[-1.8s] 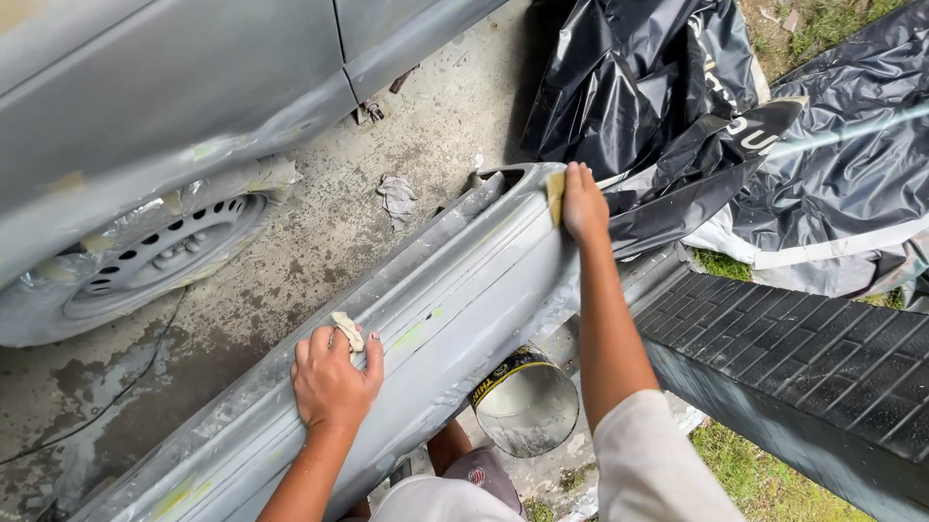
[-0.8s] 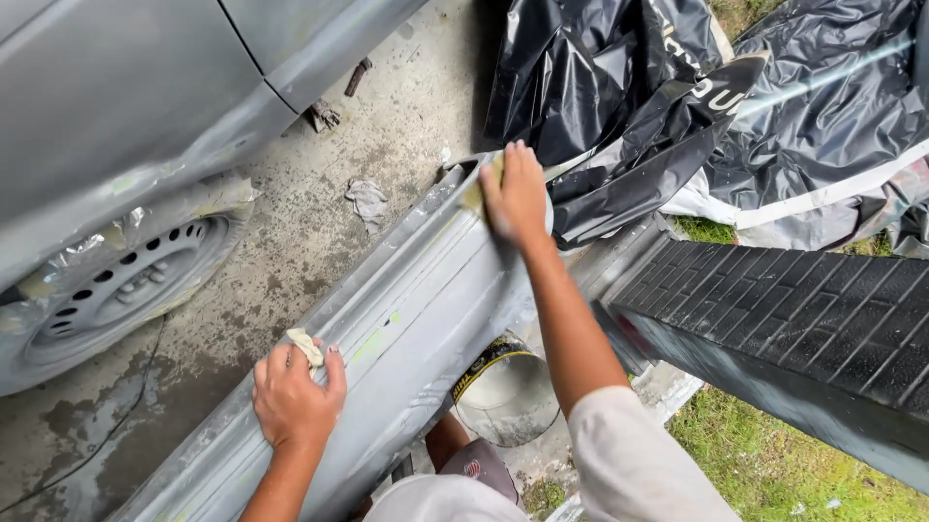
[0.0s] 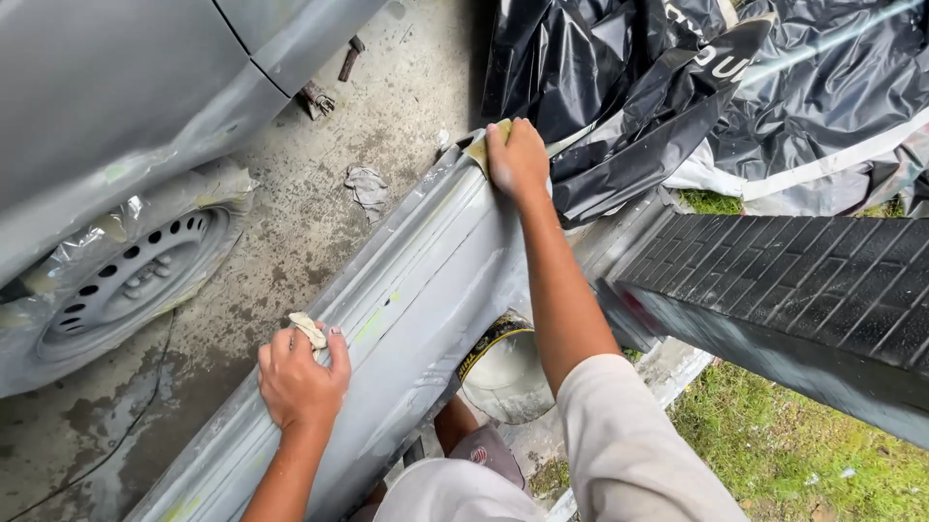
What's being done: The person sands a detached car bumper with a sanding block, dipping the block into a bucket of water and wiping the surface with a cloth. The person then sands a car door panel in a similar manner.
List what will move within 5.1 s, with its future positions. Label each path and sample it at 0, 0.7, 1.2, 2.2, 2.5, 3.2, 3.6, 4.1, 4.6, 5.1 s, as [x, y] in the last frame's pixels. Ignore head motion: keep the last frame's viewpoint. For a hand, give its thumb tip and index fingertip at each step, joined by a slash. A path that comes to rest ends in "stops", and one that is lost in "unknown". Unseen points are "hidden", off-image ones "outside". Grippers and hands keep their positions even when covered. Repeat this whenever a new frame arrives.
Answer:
olive-yellow sandpaper piece: [483, 148] [512, 153] [500, 222] [469, 279] [460, 296] [487, 250] [513, 223] hidden hidden hidden
left hand: [330, 335]/[315, 343] [326, 333]/[317, 330] [322, 334]/[316, 329] [328, 343]/[320, 334] [329, 337]/[326, 322] stops
right hand: [492, 125]/[507, 140] [526, 129]/[518, 161] [491, 219]/[533, 195] [515, 210]/[544, 203] [419, 314]/[446, 280] [438, 242]/[488, 221] [461, 214]/[515, 199] [510, 171]/[538, 161] [504, 173]/[537, 161] [492, 182]/[529, 166]

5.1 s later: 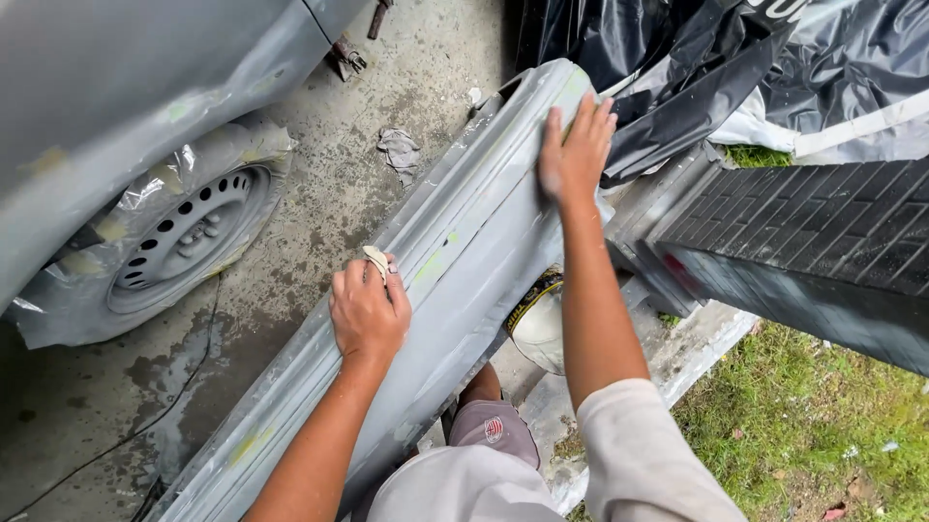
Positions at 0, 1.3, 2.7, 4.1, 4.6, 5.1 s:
olive-yellow sandpaper piece: hidden [480, 316] [484, 320] [495, 333] [471, 358] [506, 306]
right hand: [554, 111]/[591, 95] [448, 330]/[497, 291] [461, 346]/[487, 320] [473, 353]/[498, 332] [442, 385]/[465, 356] [478, 330]/[503, 306]

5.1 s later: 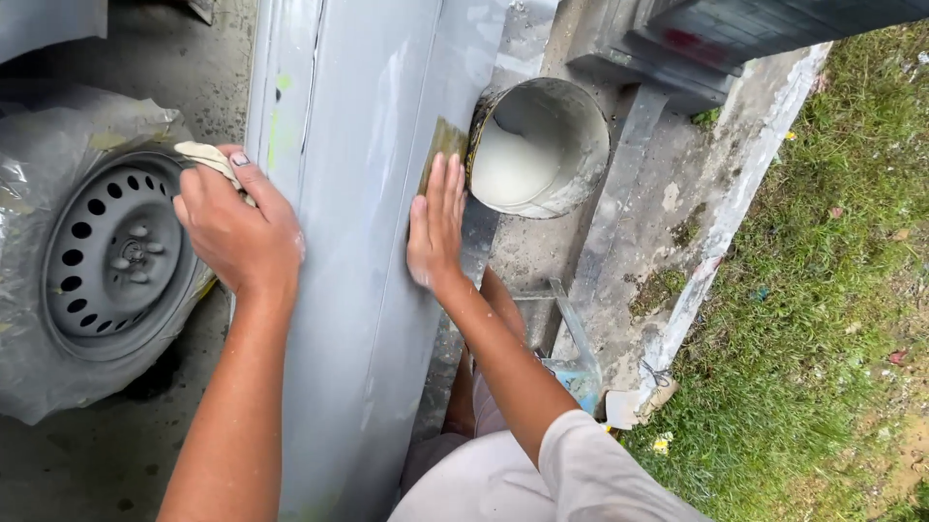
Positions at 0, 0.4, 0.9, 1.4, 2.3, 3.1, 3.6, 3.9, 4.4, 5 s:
olive-yellow sandpaper piece: [444, 154] [417, 296] [442, 164] [421, 220] outside outside outside outside outside outside
small cream wiping cloth: [209, 160] [217, 160] [217, 156] [215, 150] [221, 159] outside outside outside outside outside
left hand: [239, 169]/[239, 162] [241, 167]/[243, 161] [240, 160]/[240, 153] [244, 157]/[245, 151] [251, 160]/[250, 147] outside outside outside outside outside
right hand: [423, 199]/[442, 157] [429, 191]/[451, 150] [434, 189]/[452, 145] [408, 248]/[428, 204] outside outside outside outside outside outside

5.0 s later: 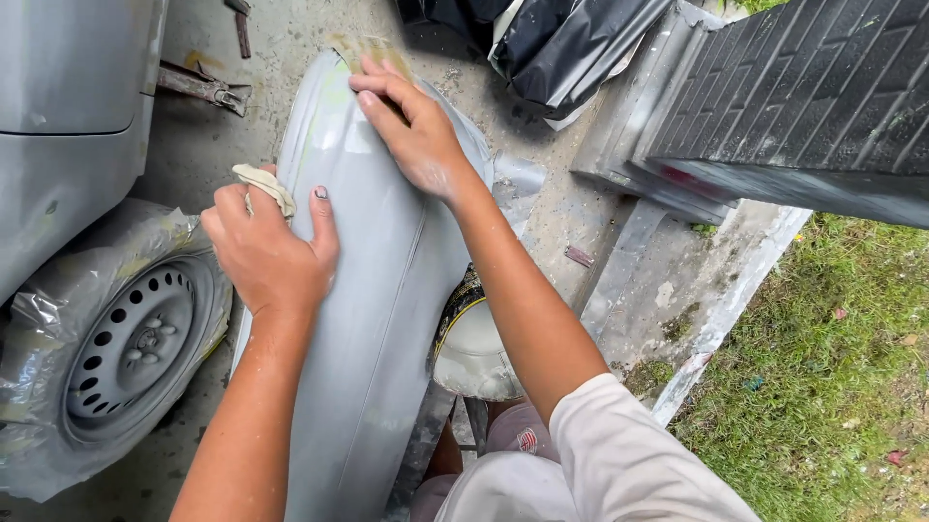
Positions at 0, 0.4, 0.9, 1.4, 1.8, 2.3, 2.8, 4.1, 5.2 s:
olive-yellow sandpaper piece: [369, 61] [468, 174] [474, 334] [491, 342] [480, 284] [395, 77] [364, 150] [371, 113] [347, 142]
left hand: [313, 196]/[268, 172] [311, 192]/[265, 170] [313, 193]/[270, 201] [306, 192]/[264, 210] [309, 201]/[266, 211] [313, 203]/[266, 187] [315, 198]/[266, 179] [292, 204]/[271, 215] [284, 196]/[271, 200]
right hand: [363, 100]/[348, 84] [485, 210]/[472, 167] [481, 331]/[477, 317] [504, 331]/[481, 325] [508, 312]/[482, 278] [414, 121]/[413, 80] [350, 166]/[358, 98] [365, 58]/[378, 57] [327, 163]/[353, 105]

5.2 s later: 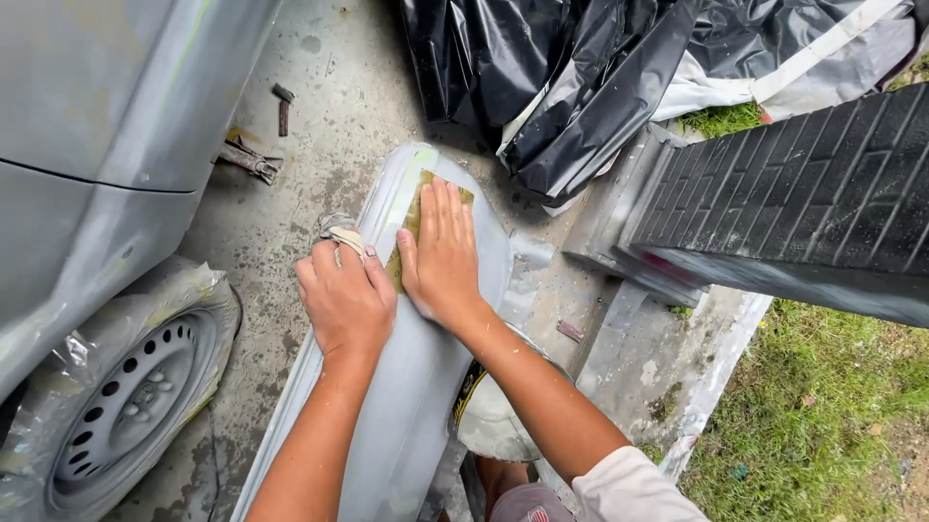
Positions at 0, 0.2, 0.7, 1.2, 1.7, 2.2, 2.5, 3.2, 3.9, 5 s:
olive-yellow sandpaper piece: [421, 218] [408, 194] [427, 200] [441, 194] [433, 215] [425, 214] [430, 201] [436, 179] [443, 176] [487, 212]
small cream wiping cloth: [348, 241] [346, 248] [350, 242] [414, 270] [408, 241] [403, 240] [400, 241] [397, 255] [405, 251] [406, 252]
left hand: [366, 256]/[353, 259] [361, 262]/[350, 266] [372, 258]/[359, 271] [430, 299]/[420, 259] [428, 271]/[396, 225] [422, 271]/[395, 228] [417, 266]/[390, 217] [411, 278]/[383, 219] [418, 272]/[394, 213] [418, 270]/[394, 211]
right hand: [405, 232]/[427, 190] [423, 155]/[425, 169] [429, 177]/[442, 166] [452, 164]/[442, 185] [438, 190]/[445, 157] [428, 194]/[444, 160] [437, 168]/[442, 152] [439, 152]/[430, 161] [452, 152]/[441, 158] [500, 204]/[492, 201]

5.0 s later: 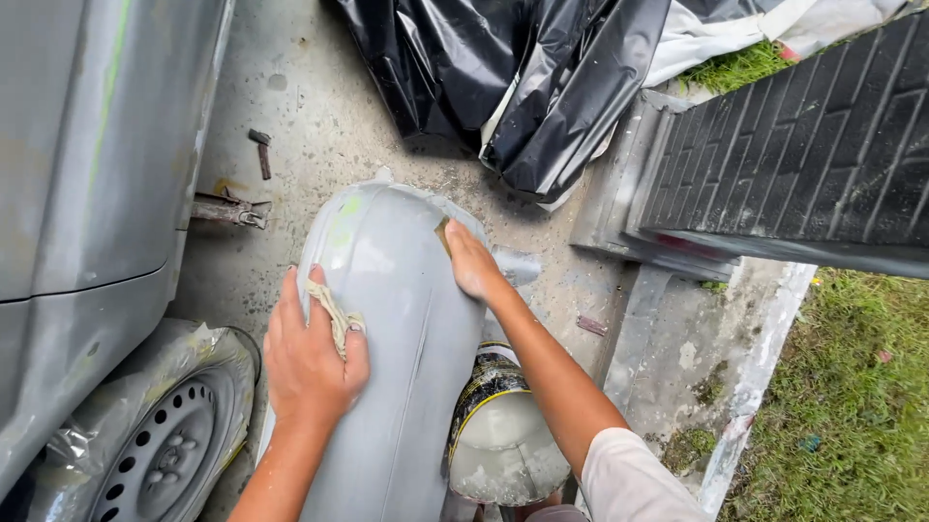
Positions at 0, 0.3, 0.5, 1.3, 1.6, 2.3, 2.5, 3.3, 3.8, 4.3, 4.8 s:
olive-yellow sandpaper piece: [443, 235] [454, 247] [465, 249] [463, 250] [465, 262] [456, 324] [457, 334] [480, 426] [491, 465] outside [473, 337]
small cream wiping cloth: [335, 313] [336, 313] [335, 313] [336, 316] [336, 315] [335, 312] [337, 313] [333, 313] [316, 325] [315, 326] [339, 314]
left hand: [351, 330]/[314, 272] [353, 330]/[316, 271] [352, 331]/[315, 270] [352, 333]/[314, 273] [352, 332]/[315, 272] [350, 330]/[316, 271] [352, 330]/[316, 269] [350, 328]/[310, 273] [344, 339]/[261, 286] [324, 340]/[282, 290] [332, 329]/[331, 282]
right hand: [451, 227]/[451, 220] [462, 234]/[453, 243] [477, 241]/[476, 240] [477, 243]/[482, 250] [478, 256]/[488, 253] [479, 270]/[496, 276] [465, 282]/[500, 281] [496, 439]/[480, 420] [480, 432]/[478, 407] outside/[491, 495] [447, 305]/[466, 309]

